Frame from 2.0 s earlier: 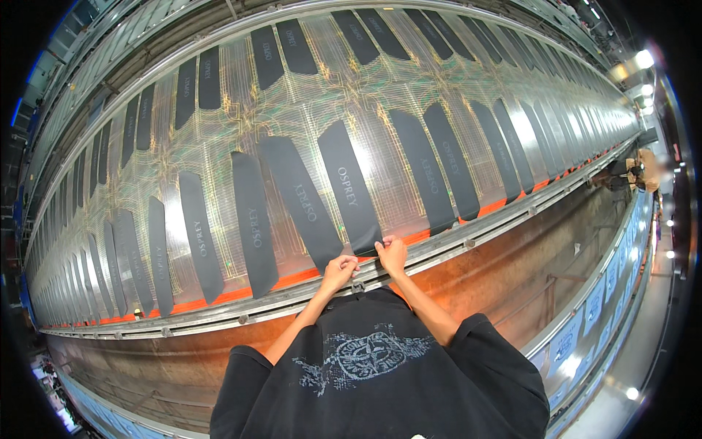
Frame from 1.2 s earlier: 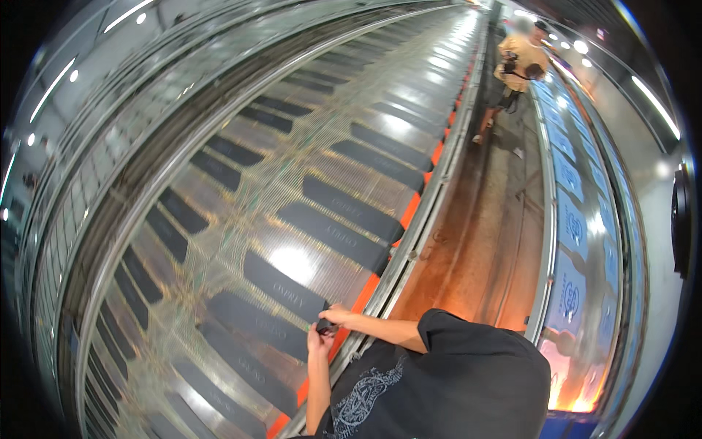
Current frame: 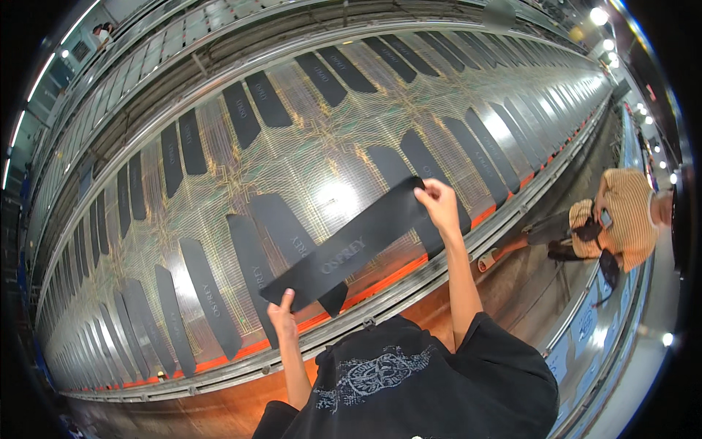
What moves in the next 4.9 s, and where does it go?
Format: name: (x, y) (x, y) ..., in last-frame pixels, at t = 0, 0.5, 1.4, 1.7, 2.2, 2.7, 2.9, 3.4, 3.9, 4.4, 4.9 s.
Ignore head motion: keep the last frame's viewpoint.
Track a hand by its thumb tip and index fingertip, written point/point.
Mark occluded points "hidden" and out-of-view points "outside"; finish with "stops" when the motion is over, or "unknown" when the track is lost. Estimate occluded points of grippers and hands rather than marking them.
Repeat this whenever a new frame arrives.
dark grey OSPREY fabric strip: (343, 248) (348, 218) (348, 224) stops
dark grey OSPREY fabric strip: (395, 176) (395, 176) (395, 176) (418, 198) (418, 192) (421, 160) (439, 124) (407, 185) (410, 192) stops
dark grey OSPREY fabric strip: (428, 170) (428, 170) (428, 170) (428, 170) (428, 170) (428, 170) (428, 170) (428, 170) (428, 170) (433, 185) (432, 186)
left hand: (290, 291)/(286, 285) (362, 282)/(364, 284) (364, 292)/(370, 299) (393, 275)/(397, 282) (423, 245)/(433, 257) (423, 172)/(431, 177) (434, 129)/(444, 140) (420, 239)/(418, 246) (422, 244)/(412, 252) (439, 248)/(433, 253) (436, 248)/(432, 254)
right hand: (417, 192)/(417, 187) (344, 140)/(350, 123) (444, 235)/(453, 230) (442, 236)/(449, 234) (429, 245)/(432, 254) (431, 168)/(439, 180) (444, 129)/(445, 147) (425, 240)/(429, 245) (466, 223)/(468, 216) (467, 228)/(471, 223) (462, 227)/(467, 229)

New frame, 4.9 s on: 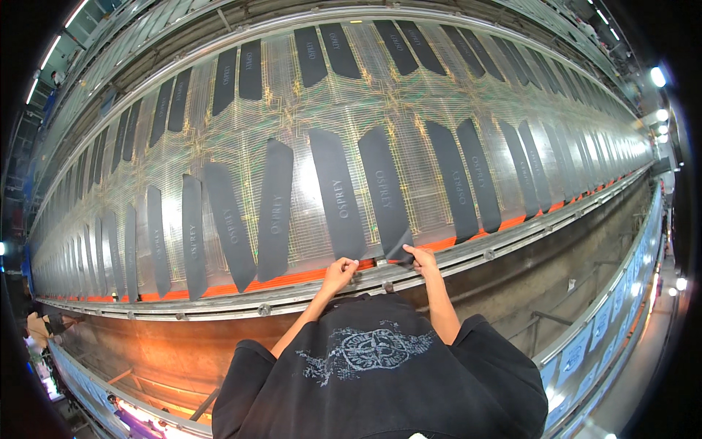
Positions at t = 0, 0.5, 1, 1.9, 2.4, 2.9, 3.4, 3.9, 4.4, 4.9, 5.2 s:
dark grey OSPREY fabric strip: (385, 193) (379, 174) (365, 145) (391, 191) stops
dark grey OSPREY fabric strip: (452, 181) (452, 181) (452, 181) (452, 181) (452, 181) (452, 181) (452, 181) (454, 183) (454, 175) (456, 181) (465, 174)
left hand: (359, 261)/(357, 266) (379, 211)/(384, 218) (293, 175)/(354, 160) (377, 274)/(377, 268) (404, 263)/(402, 269) (379, 260)/(380, 268) (432, 249)/(433, 257) (453, 235)/(451, 240) (451, 224)/(444, 230) (451, 228)/(455, 233) (462, 212)/(465, 219)
right hand: (406, 247)/(412, 251) (398, 206)/(395, 219) (386, 259)/(387, 249) (404, 118)/(404, 111) (411, 185)/(418, 171) (467, 223)/(473, 227) (472, 220)/(472, 227) (466, 230)/(464, 232) (472, 235)/(460, 226) (475, 234)/(472, 247) (474, 213)/(469, 229)

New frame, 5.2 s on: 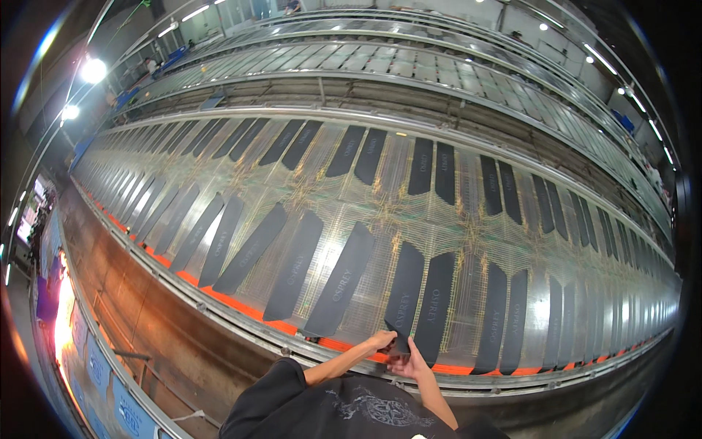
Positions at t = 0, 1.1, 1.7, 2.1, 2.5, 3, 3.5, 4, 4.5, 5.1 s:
dark grey OSPREY fabric strip: (434, 309) (434, 309) (432, 309) (435, 306) (458, 272) (413, 335) (445, 329) (449, 310) stops
left hand: (396, 333)/(396, 341) (373, 340)/(367, 345) (405, 355)/(401, 364) (415, 354)/(413, 362) (443, 283)/(437, 296) (379, 275)/(386, 273) (370, 330)/(367, 330) (427, 369)/(421, 374) (453, 353)/(443, 352) (473, 366)/(468, 372)
right hand: (407, 339)/(395, 352) (402, 341)/(406, 342) (430, 360)/(432, 364) (430, 354)/(425, 362) (466, 295)/(457, 311) (435, 396)/(438, 390) (515, 316)/(518, 315) (483, 264)/(487, 256) (491, 366)/(493, 366) (481, 366)/(479, 375)

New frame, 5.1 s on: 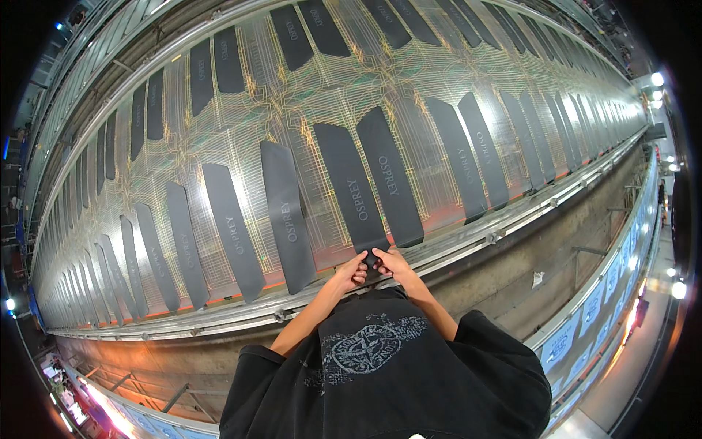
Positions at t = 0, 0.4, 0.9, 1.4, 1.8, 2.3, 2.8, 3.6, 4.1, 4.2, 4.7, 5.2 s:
dark grey OSPREY fabric strip: (351, 189) (342, 144) (337, 149) (335, 186) stops
dark grey OSPREY fabric strip: (391, 176) (391, 176) (391, 176) (391, 176) (392, 176) (394, 174) (425, 146) (417, 181) (398, 156) (393, 164) (408, 179) (408, 179)
left hand: (365, 251)/(362, 260) (336, 140)/(340, 158) (347, 196)/(348, 204) (355, 256)/(351, 265) (365, 270)/(362, 278) (390, 228)/(393, 241) (398, 182)/(408, 190) (335, 224)/(329, 219) (408, 228)/(405, 227) (412, 228)/(411, 230) (417, 241)/(424, 255) (438, 229)/(446, 243)
right hand: (374, 248)/(378, 258) (358, 132)/(361, 149) (359, 194)/(363, 196) (405, 230)/(417, 225) (419, 227)/(421, 230) (407, 229)/(408, 239) (428, 188)/(429, 205) (484, 151)/(486, 148) (391, 80)/(391, 72) (406, 99)/(408, 91) (473, 208)/(479, 206) (474, 204)/(476, 212)

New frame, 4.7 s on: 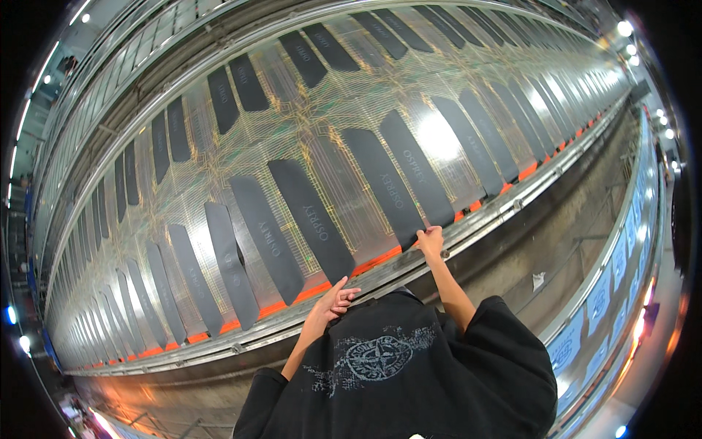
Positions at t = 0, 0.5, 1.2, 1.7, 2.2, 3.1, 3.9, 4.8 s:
dark grey OSPREY fabric strip: (383, 187) (387, 186) (431, 125) (419, 83) (398, 168) (436, 133) stops
dark grey OSPREY fabric strip: (417, 167) (417, 167) (417, 167) (417, 167) (417, 167) (413, 171) (415, 170) (436, 122)
left hand: (345, 277)/(360, 290) (366, 263)/(379, 275) (379, 155)/(383, 159) (361, 132)/(354, 132) (388, 233)/(382, 233) (427, 232)/(421, 232) (438, 222)/(437, 235) (436, 137)/(439, 156)
right hand: (418, 231)/(427, 228) (415, 228)/(418, 236) (396, 147)/(398, 163) (382, 133)/(383, 156) (416, 227)/(419, 236) (450, 215)/(456, 228) (458, 225)/(459, 229) (452, 122)/(449, 140)

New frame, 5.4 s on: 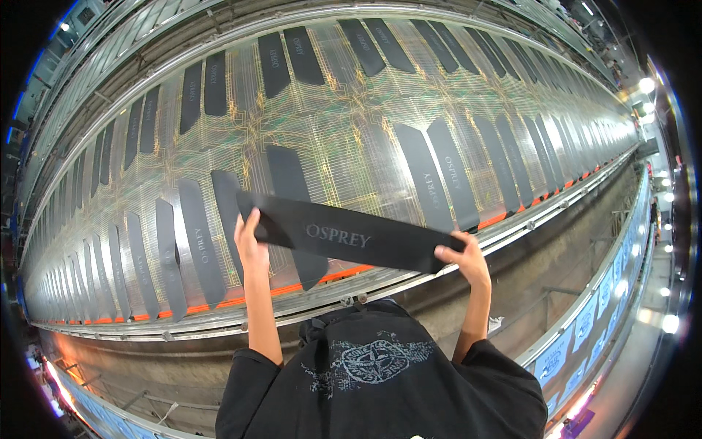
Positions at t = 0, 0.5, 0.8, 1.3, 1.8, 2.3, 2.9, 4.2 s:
dark grey OSPREY fabric strip: (346, 235) (352, 200) (345, 202) stops
dark grey OSPREY fabric strip: (423, 178) (423, 178) (423, 178) (423, 178) (423, 183) (428, 185) (431, 181) (437, 147)
left hand: (260, 213)/(256, 204) (349, 276)/(346, 273) (346, 282)/(338, 292) (361, 283)/(354, 290) (413, 255)/(410, 263) (409, 237)/(407, 247) (425, 231)/(424, 238) (424, 200)/(424, 208)
right hand: (438, 251)/(439, 242) (363, 130)/(369, 124) (389, 188)/(399, 182) (425, 237)/(434, 239) (435, 230)/(437, 230) (434, 233)/(438, 237) (445, 234)/(436, 244) (440, 194)/(438, 193)

